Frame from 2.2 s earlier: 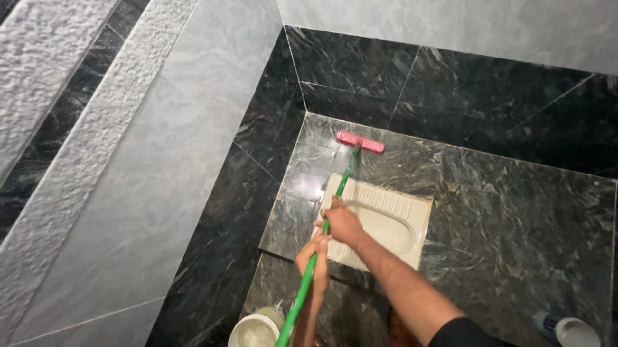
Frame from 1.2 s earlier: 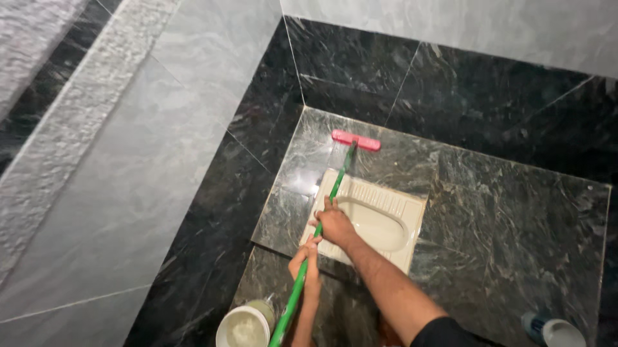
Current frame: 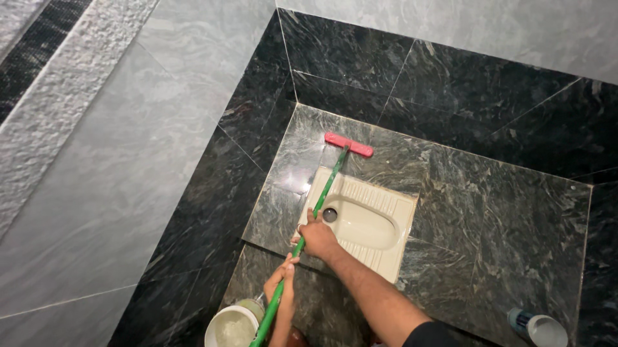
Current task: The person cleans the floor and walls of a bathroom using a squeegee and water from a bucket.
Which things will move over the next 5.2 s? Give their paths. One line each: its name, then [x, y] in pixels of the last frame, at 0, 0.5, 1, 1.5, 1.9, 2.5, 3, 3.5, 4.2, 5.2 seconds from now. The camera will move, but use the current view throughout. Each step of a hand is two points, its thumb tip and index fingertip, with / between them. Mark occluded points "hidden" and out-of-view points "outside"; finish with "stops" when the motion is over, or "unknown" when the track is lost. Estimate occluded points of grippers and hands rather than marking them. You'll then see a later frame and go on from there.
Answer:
green-handled squeegee with red head: [316, 212] [319, 198] [330, 186] [330, 199] [315, 230] [323, 214] [335, 194] [319, 232] [315, 199] [326, 206]
left hand: [290, 266]/[297, 266] [299, 252]/[304, 261] [323, 224]/[325, 233] [312, 254]/[318, 253] [284, 299]/[291, 292] [299, 271]/[307, 265] [318, 253]/[322, 246] [292, 299]/[298, 294] [292, 259]/[298, 250] [302, 264]/[308, 260]
right hand: [294, 242]/[302, 233] [299, 226]/[306, 219] [318, 203]/[324, 196] [312, 228]/[319, 221] [292, 267]/[300, 255] [304, 246]/[311, 238] [318, 225]/[322, 216] [295, 272]/[305, 259] [296, 234]/[305, 223] [305, 240]/[316, 230]

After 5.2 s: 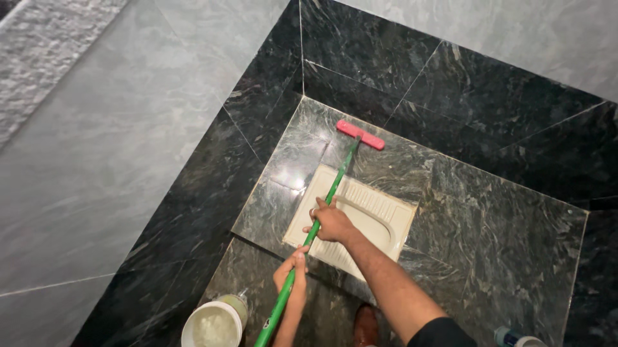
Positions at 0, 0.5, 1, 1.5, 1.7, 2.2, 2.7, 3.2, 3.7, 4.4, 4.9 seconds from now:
green-handled squeegee with red head: [329, 198] [327, 228] [330, 236] [342, 211] [347, 203] [353, 200] [352, 214] [340, 239] [338, 252] [386, 236] [393, 240]
left hand: [301, 255]/[307, 251] [292, 291]/[299, 303] [292, 298]/[300, 293] [305, 271]/[311, 268] [314, 262]/[317, 257] [325, 257]/[331, 253] [318, 280]/[324, 286] [293, 306]/[301, 306] [290, 318]/[297, 311] [354, 294]/[359, 291] [360, 300]/[366, 304]
right hand: [304, 231]/[316, 222] [299, 264]/[313, 249] [297, 275]/[311, 257] [310, 249]/[323, 238] [318, 241]/[331, 231] [326, 236]/[335, 223] [322, 253]/[335, 242] [306, 279]/[320, 268] [300, 294]/[316, 279] [355, 272]/[368, 261] [363, 277]/[376, 267]

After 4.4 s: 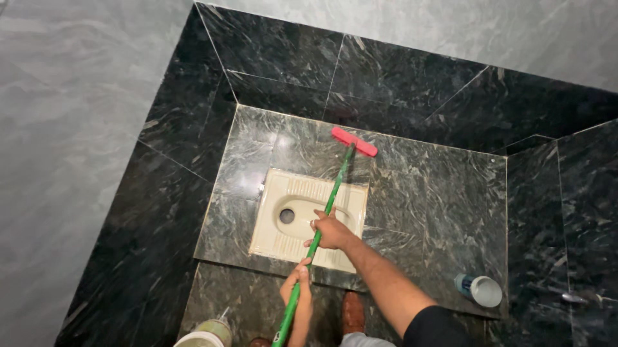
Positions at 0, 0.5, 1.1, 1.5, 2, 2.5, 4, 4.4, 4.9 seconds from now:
green-handled squeegee with red head: [329, 206] [337, 209] [292, 227] [255, 235] [234, 237] [226, 229] [227, 210] [210, 242] outside
left hand: [304, 269]/[310, 265] [312, 274]/[319, 276] [260, 308]/[268, 307] [224, 321]/[230, 309] [201, 325]/[210, 309] [180, 314]/[196, 322] [226, 221]/[227, 220] [225, 201]/[238, 226] unknown
right hand: [306, 247]/[318, 234] [315, 250]/[327, 238] [268, 275]/[281, 257] [235, 286]/[248, 265] [215, 287]/[228, 265] [207, 265]/[218, 249] [311, 314]/[310, 278] [345, 265]/[347, 250] [188, 264]/[200, 235]

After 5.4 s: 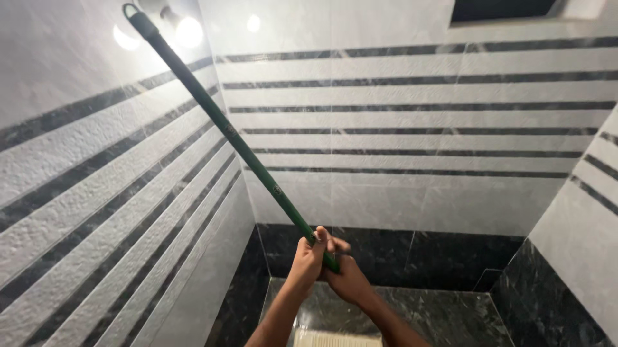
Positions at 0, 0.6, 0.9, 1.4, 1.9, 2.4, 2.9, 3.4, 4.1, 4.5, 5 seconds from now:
green-handled squeegee with red head: [301, 227] [347, 222] [359, 229] [358, 226] [370, 230] [376, 241] [373, 234] [380, 232] [399, 252] [418, 261] [424, 276]
left hand: [321, 228]/[330, 248] [363, 204]/[355, 231] [366, 201]/[369, 205] [383, 194]/[371, 225] [392, 205]/[376, 236] [385, 215]/[367, 200] [372, 220]/[390, 213] [385, 224]/[396, 222] [394, 247]/[392, 238] [405, 251]/[396, 251] [394, 270]/[388, 267]
right hand: [321, 265]/[317, 265] [343, 282]/[359, 303] [348, 258]/[356, 278] [337, 252]/[346, 261] [349, 269]/[358, 273] [356, 259]/[363, 272] [386, 238]/[366, 229] [385, 241]/[369, 233] [396, 259]/[411, 260] [421, 264]/[435, 274] [422, 263]/[439, 281]

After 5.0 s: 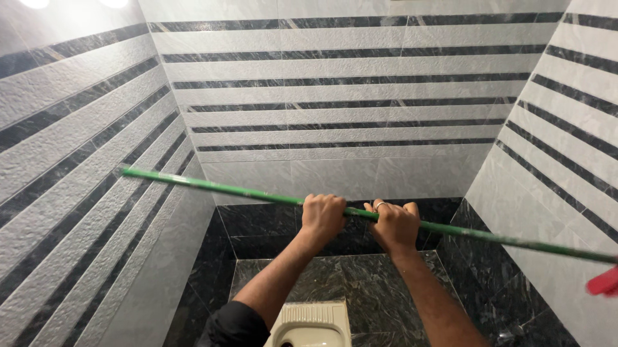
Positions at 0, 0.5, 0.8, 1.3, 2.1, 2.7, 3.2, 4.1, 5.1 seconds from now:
green-handled squeegee with red head: [367, 215] [402, 192] [403, 173] [380, 167] [333, 168] [338, 204] [335, 226] [316, 243] [327, 272]
left hand: [342, 214]/[337, 212] [347, 219]/[340, 219] [350, 222]/[341, 230] [351, 215]/[348, 200] [338, 177]/[344, 180] [345, 196]/[337, 195] [331, 220]/[327, 215] [326, 239]/[327, 249] [330, 269]/[327, 274]
right hand: [365, 203]/[379, 217] [391, 192]/[427, 172] [397, 177]/[388, 166] [371, 179]/[362, 192] [341, 204]/[346, 216] [349, 222]/[354, 215] [344, 236]/[348, 227] [331, 253]/[331, 244] [345, 279]/[349, 273]

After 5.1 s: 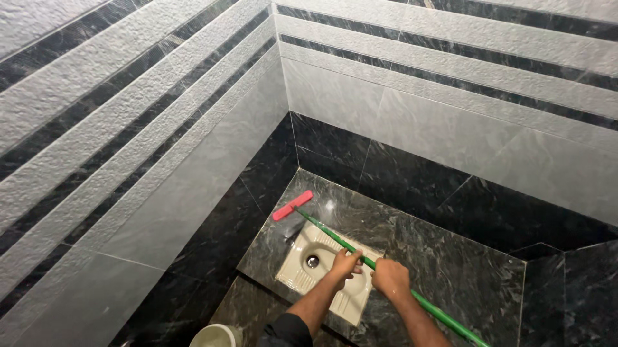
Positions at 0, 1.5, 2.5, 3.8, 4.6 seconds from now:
green-handled squeegee with red head: [355, 253] [325, 262] [274, 262] [247, 256] [267, 243]
left hand: [361, 251]/[356, 253] [321, 266]/[331, 275] [270, 286]/[268, 270] [229, 290]/[233, 289] [255, 268]/[259, 264]
right hand: [371, 274]/[380, 268] [319, 265]/[326, 254] [278, 262]/[284, 248] [236, 268]/[247, 259] [265, 244]/[272, 241]

